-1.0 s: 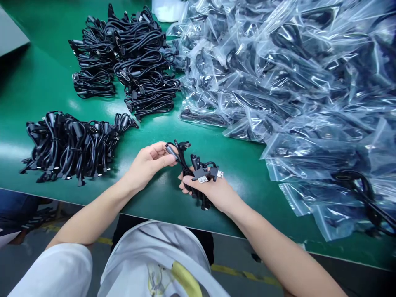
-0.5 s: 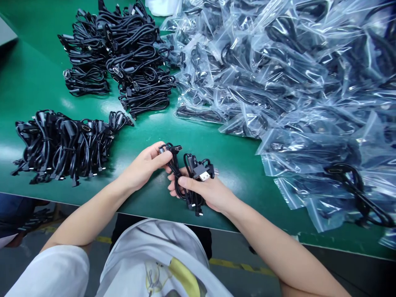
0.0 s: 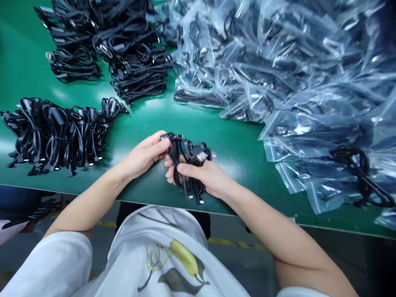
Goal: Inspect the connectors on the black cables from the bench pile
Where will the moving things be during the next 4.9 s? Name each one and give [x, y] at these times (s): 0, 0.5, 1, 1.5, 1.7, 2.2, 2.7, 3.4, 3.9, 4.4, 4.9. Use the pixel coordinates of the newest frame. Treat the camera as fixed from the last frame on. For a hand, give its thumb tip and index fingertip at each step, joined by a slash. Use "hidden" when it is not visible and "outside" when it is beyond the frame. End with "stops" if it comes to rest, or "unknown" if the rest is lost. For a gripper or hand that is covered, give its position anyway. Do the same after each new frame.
bunch of black cables: [189, 165] [213, 139] [221, 138] [219, 143] [218, 150] [218, 151] [236, 153] [247, 146] [213, 153] [203, 166] [205, 160]
coiled black cable: hidden hidden hidden hidden hidden hidden [111, 124] [179, 151] [178, 149] [174, 152] [174, 144]
left hand: [173, 140]/[169, 147] [197, 172]/[185, 168] [197, 163]/[189, 166] [193, 166]/[189, 170] [159, 154]/[160, 154] unknown
right hand: [177, 165]/[170, 163] [196, 138]/[196, 135] [204, 136]/[201, 134] [210, 133]/[202, 127] [199, 143]/[198, 137] [206, 142]/[208, 144] [213, 156]/[209, 151] [213, 165]/[215, 150] [192, 150]/[196, 151] [181, 165]/[183, 168] [183, 164]/[190, 162]

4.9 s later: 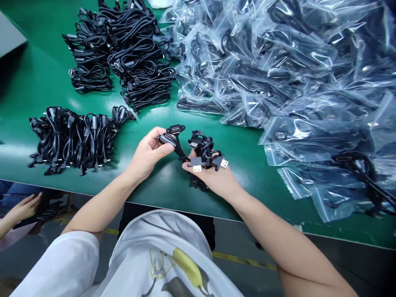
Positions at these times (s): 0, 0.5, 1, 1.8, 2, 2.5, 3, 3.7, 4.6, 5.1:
bunch of black cables: [205, 161] [200, 161] [200, 166] [232, 144] [237, 145] [240, 147] [232, 146] [235, 143] [246, 155] [243, 154]
coiled black cable: [176, 145] [177, 147] [177, 156] [211, 135] [214, 135] [212, 137] [211, 135] [216, 133] [237, 136] [233, 138]
left hand: [175, 144]/[167, 140] [173, 143]/[170, 140] [173, 138]/[169, 130] [198, 174]/[188, 163] [199, 175]/[189, 162] [195, 174]/[185, 163] [198, 174]/[188, 163] [202, 172]/[195, 167] [196, 157]/[190, 167] [195, 157]/[193, 163]
right hand: [184, 164]/[191, 163] [179, 165]/[192, 165] [180, 173]/[192, 170] [200, 141]/[205, 140] [204, 142]/[210, 140] [199, 155]/[207, 147] [202, 146]/[204, 144] [205, 143]/[209, 140] [219, 146]/[228, 134] [216, 144]/[222, 133]

